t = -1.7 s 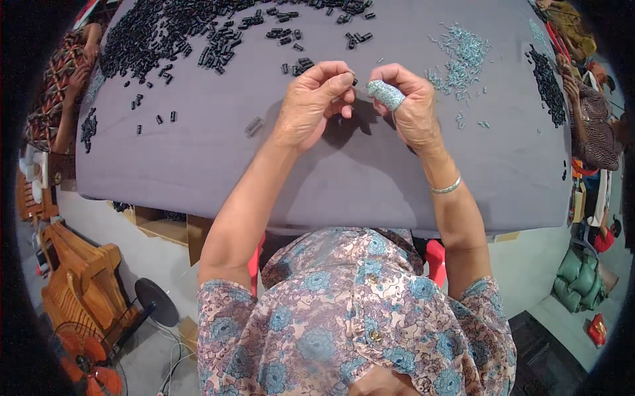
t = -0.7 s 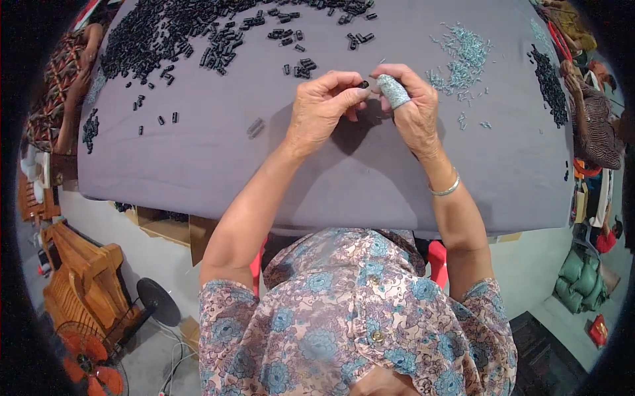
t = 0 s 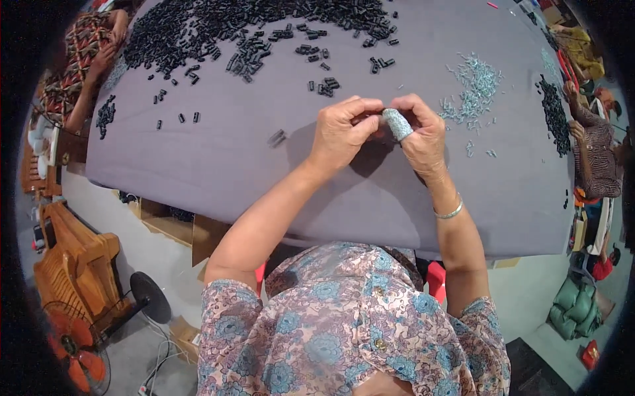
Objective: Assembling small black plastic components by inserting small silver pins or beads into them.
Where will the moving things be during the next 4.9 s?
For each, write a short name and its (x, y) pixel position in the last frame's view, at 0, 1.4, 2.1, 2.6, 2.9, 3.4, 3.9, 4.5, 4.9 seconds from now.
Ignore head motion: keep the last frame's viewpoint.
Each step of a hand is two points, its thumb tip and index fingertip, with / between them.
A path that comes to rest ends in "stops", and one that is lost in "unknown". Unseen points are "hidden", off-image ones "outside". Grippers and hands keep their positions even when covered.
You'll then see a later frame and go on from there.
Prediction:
black plastic tube: (381, 112) (314, 90) (350, 89) stops
left hand: (375, 118)/(381, 109) (318, 94)/(317, 86) (352, 94)/(349, 87) (355, 94)/(353, 89) stops
right hand: (387, 115)/(392, 110) (385, 101)/(374, 88) (387, 134)/(383, 126) (385, 104)/(380, 98) (381, 98)/(373, 89) (407, 75)/(402, 63) (395, 71)/(385, 61) (387, 73)/(383, 62) (401, 80)/(396, 72)

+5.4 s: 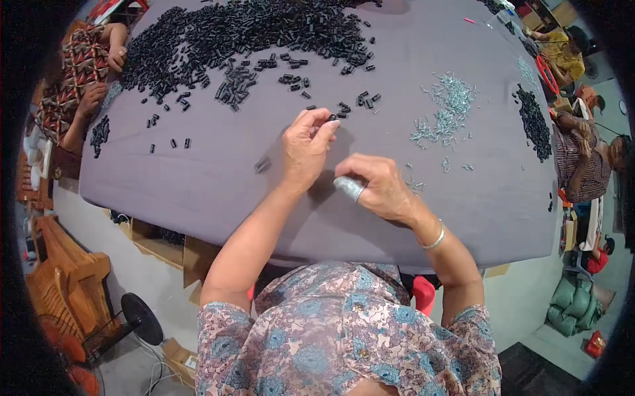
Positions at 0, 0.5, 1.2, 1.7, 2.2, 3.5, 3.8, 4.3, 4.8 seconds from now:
right hand: (347, 182)/(343, 174) (337, 191)/(334, 181) (355, 178)/(354, 182) (343, 178)/(352, 182) (335, 182)/(352, 184) unknown

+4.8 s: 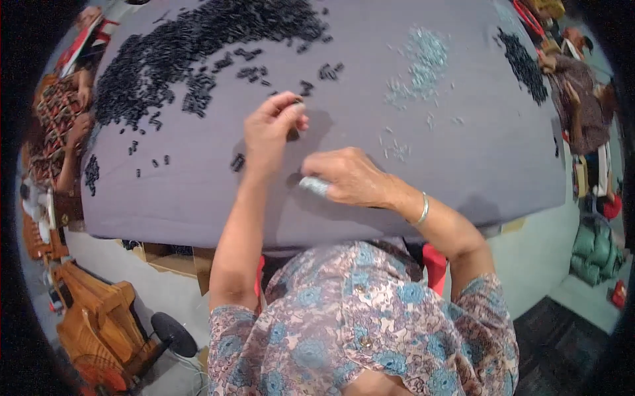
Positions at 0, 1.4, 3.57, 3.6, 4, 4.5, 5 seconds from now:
left hand: (300, 107)/(301, 100) (304, 109)/(301, 102) (291, 101)/(288, 92) (292, 102)/(289, 92) (301, 105)/(300, 96) (305, 109)/(307, 100) (307, 109)/(310, 103)
right hand: (314, 183)/(315, 178) (409, 115)/(404, 106) (331, 85)/(312, 81) (331, 86)/(312, 81) (320, 89)/(318, 84) (315, 98)/(313, 94) (317, 96)/(309, 89)

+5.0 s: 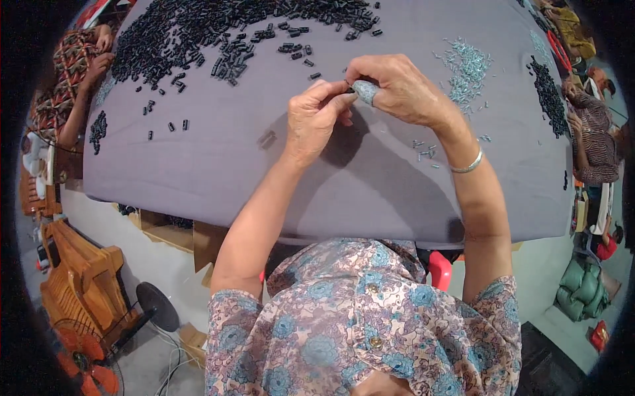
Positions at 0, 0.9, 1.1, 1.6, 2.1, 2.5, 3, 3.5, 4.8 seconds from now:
black plastic tube: (349, 91) (347, 84) (348, 86) (352, 95) (358, 93) (357, 90) (361, 97) (311, 70) (251, 136)
left hand: (351, 97)/(354, 91) (346, 92)/(347, 83) (347, 93)/(349, 84) (348, 97)/(355, 95) (354, 97)/(358, 91) (355, 99)/(358, 88) (364, 107)/(366, 94) (310, 80)/(310, 70) (347, 111)/(348, 108)
right hand: (366, 85)/(359, 77) (372, 70)/(364, 88) (363, 76)/(363, 92) (363, 91)/(366, 92) (383, 73)/(376, 93) (368, 79)/(363, 102) (372, 87)/(366, 107) (370, 90)/(364, 118) (418, 55)/(412, 61)

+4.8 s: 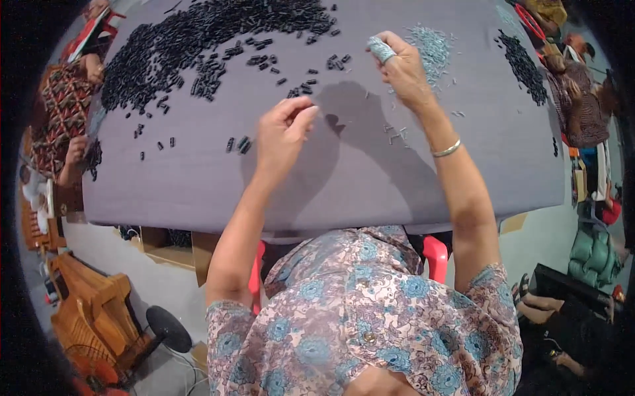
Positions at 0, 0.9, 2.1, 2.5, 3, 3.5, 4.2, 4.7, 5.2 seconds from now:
black plastic tube: hidden hidden (318, 103) (314, 101) (316, 100) (318, 102) (312, 99) (309, 98) (295, 94)
left hand: (312, 110)/(313, 107) (314, 109)/(313, 103) (317, 109)/(319, 102) (314, 107)/(315, 98) (316, 108)/(315, 97) (319, 108)/(318, 101) (312, 105)/(312, 96) (309, 104)/(308, 94) (299, 99)/(297, 91)
right hand: (371, 45)/(367, 52) (352, 76)/(350, 67) (368, 72)/(363, 66) (353, 68)/(350, 62) (335, 91)/(329, 85) (343, 98)/(324, 91) (340, 94)/(324, 83) (370, 64)/(366, 60) (348, 52)/(341, 45)

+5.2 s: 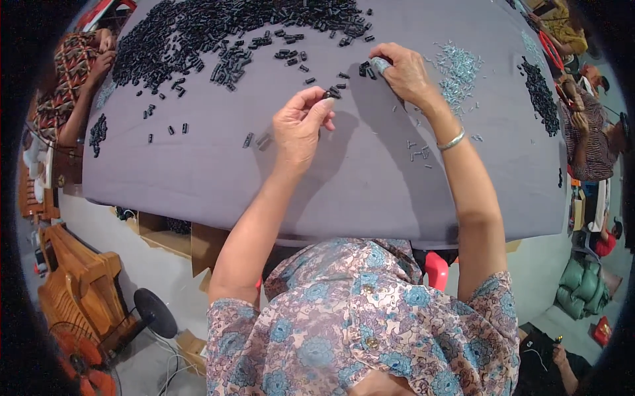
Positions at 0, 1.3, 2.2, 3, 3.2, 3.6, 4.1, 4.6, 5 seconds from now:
black plastic tube: (326, 96) (342, 101) (345, 105) (342, 106) (342, 104) (345, 100) (344, 105) (345, 104) (258, 113)
left hand: (330, 101)/(328, 92) (342, 108)/(342, 97) (345, 111)/(346, 101) (343, 111)/(346, 105) (342, 109)/(346, 101) (343, 107)/(345, 98) (347, 115)/(349, 99) (343, 112)/(344, 100) (262, 119)/(260, 109)
right hand: (382, 60)/(375, 52) (355, 98)/(354, 94) (356, 96)/(359, 98) (352, 100)/(351, 96) (349, 94)/(350, 97) (362, 84)/(353, 103) (353, 98)/(353, 114) (354, 96)/(353, 116) (362, 91)/(356, 115)

